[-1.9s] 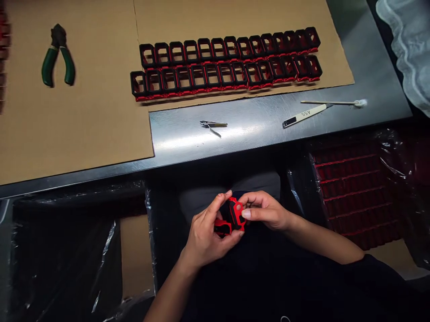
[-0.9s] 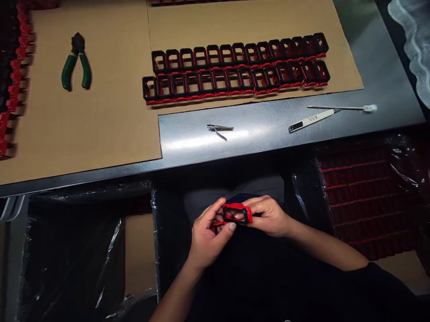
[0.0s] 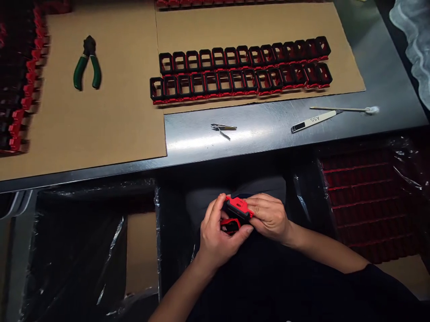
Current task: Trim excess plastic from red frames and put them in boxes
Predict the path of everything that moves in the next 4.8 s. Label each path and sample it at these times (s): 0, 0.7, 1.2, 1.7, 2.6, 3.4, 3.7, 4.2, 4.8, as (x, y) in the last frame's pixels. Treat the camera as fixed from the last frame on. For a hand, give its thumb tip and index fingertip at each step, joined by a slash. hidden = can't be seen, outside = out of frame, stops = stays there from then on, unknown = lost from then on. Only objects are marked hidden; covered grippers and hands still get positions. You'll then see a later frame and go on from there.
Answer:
red and black plastic frame: (237, 209) (230, 213) (230, 212) (231, 212) (240, 214) (238, 214) (229, 217) (225, 224) (236, 217)
red and black plastic frame: (230, 225) (222, 228) (221, 226) (219, 226) (226, 227) (225, 226) (217, 226) (213, 236) (223, 226)
metal nail clipper: (223, 129) (223, 129) (217, 113) (251, 194) (256, 217) (255, 221) (240, 196) (231, 124) (231, 123)
left hand: (249, 223)/(226, 192) (237, 223)/(217, 193) (239, 227)/(219, 196) (238, 226)/(221, 195) (245, 225)/(234, 197) (248, 234)/(232, 195) (240, 231)/(222, 201) (239, 242)/(211, 212) (249, 237)/(226, 205)
right hand: (245, 211)/(234, 212) (227, 132)/(233, 122) (211, 118)/(219, 115) (257, 195)/(248, 185) (254, 231)/(254, 229) (254, 229)/(250, 230) (246, 202)/(242, 203) (238, 139)/(238, 131) (245, 216)/(236, 215)

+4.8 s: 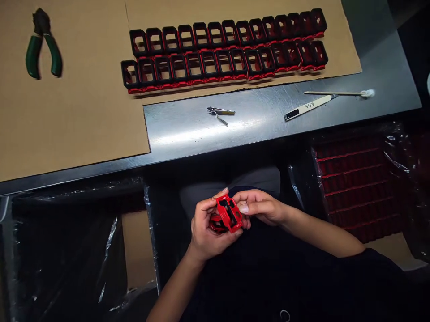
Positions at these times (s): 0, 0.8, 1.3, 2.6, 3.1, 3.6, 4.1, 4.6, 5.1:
red and black plastic frame: (229, 213) (230, 208) (233, 206) (343, 252) hidden hidden hidden hidden hidden
red and black plastic frame: (216, 224) (219, 221) (221, 218) hidden (248, 185) (211, 199) (231, 199) (213, 205) (226, 206)
left hand: (243, 232)/(219, 202) (243, 224)/(224, 196) (243, 220)/(228, 195) unknown
right hand: (239, 212)/(230, 211) (236, 211)/(234, 205) (238, 210)/(236, 203) (345, 251)/(345, 250) (305, 213)/(300, 204) (220, 214)/(221, 197) (224, 195)/(224, 194) (225, 202)/(221, 201) (227, 201)/(220, 202)

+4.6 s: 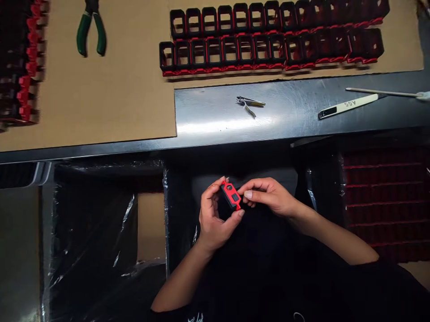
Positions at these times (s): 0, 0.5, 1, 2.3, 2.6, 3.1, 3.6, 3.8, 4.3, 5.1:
red and black plastic frame: (230, 196) (243, 199) (248, 198) (247, 203) (247, 202) (246, 204) (250, 204) (254, 208) (250, 204) (236, 206)
metal nail clipper: (250, 104) (250, 104) (250, 104) (250, 104) (250, 104) (250, 104) (250, 104) (250, 104) (250, 104) (253, 112)
left hand: (242, 211)/(220, 186) (243, 213)/(226, 186) (226, 198)/(218, 182) (255, 220)/(244, 189) (256, 217)/(242, 189) (252, 217)/(233, 183) (248, 211)/(238, 191) (252, 218)/(238, 193) (250, 217)/(234, 178) (244, 222)/(232, 187)
right hand: (243, 195)/(238, 194) (247, 194)/(238, 194) (247, 194)/(243, 199) (253, 212)/(244, 212) (253, 213)/(243, 211) (255, 207)/(244, 205) (256, 207)/(250, 203) (261, 203)/(253, 206) (258, 202)/(244, 202) (256, 116)/(256, 108)

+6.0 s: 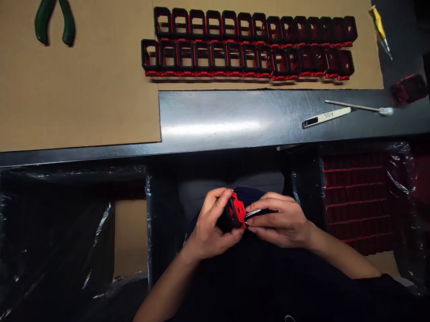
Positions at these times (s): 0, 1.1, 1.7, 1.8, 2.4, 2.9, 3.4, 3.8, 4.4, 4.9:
red and black plastic frame: (236, 211) (237, 212) (235, 212) (235, 212) (220, 214) (218, 216) (227, 209) (225, 208) (228, 206) (228, 206)
metal nail clipper: (254, 214) (253, 217) (251, 218) (251, 218) (252, 160) (239, 99) stops
left hand: (238, 223)/(233, 187) (241, 226)/(235, 192) (241, 232)/(232, 192) (241, 232)/(231, 192) (232, 233)/(210, 200) (232, 233)/(206, 206) (239, 229)/(215, 192) (236, 226)/(214, 192) (238, 223)/(218, 190) (239, 224)/(219, 190)
right hand: (251, 227)/(249, 225) (252, 229)/(246, 227) (251, 229)/(245, 228) (251, 228)/(245, 228) (253, 169)/(256, 162) (239, 112)/(242, 102) (242, 225)/(226, 212) (238, 223)/(228, 207) (238, 211)/(229, 205) (236, 212)/(228, 202)

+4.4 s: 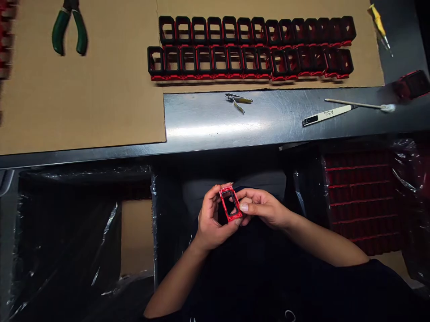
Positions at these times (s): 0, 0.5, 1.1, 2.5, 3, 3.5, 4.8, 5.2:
red and black plastic frame: (230, 203) (230, 203) (235, 195) (161, 206) hidden hidden hidden hidden
red and black plastic frame: (417, 84) (417, 84) (417, 84) hidden outside (335, 121) (252, 203) (253, 206)
red and black plastic frame: (404, 89) (404, 89) (404, 89) hidden (411, 74) (318, 115) (232, 208) (232, 214)
left hand: (241, 219)/(220, 187) (241, 220)/(221, 187) (227, 218)/(222, 192) (166, 203)/(161, 204) (227, 159)/(222, 151) (231, 190)/(218, 160) (236, 211)/(234, 191) (245, 221)/(236, 191)
right hand: (240, 207)/(231, 202) (238, 209)/(230, 199) (241, 203)/(239, 190) (223, 192)/(221, 188) (410, 80)/(422, 66) (317, 136)/(327, 109) (240, 225)/(235, 185) (243, 223)/(239, 188)

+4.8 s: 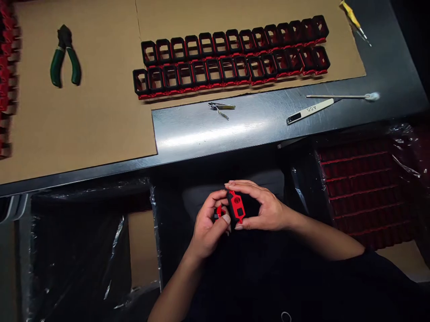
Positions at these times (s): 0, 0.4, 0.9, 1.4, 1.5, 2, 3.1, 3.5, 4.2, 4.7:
red and black plastic frame: (237, 207) (240, 209) (233, 206) (230, 205) (230, 205) (225, 197) (224, 211) (230, 213) (232, 210) (227, 214)
red and black plastic frame: (220, 213) (222, 219) (218, 217) (216, 216) (216, 216) (209, 212) (214, 223) (217, 224) (220, 219) (214, 220)
left hand: (229, 215)/(228, 195) (239, 224)/(229, 195) (236, 220)/(226, 197) (230, 220)/(225, 196) (229, 219)/(225, 195) (226, 213)/(217, 191) (237, 220)/(216, 191) (238, 219)/(218, 193) (241, 223)/(212, 190) (245, 228)/(210, 196)
right hand: (235, 229)/(226, 189) (238, 226)/(229, 192) (242, 196)/(237, 203) (235, 192)/(234, 205) (235, 194)/(235, 205) (235, 215)/(233, 212) (233, 220)/(233, 221) (242, 212)/(234, 202) (235, 215)/(233, 206) (239, 210)/(226, 203)

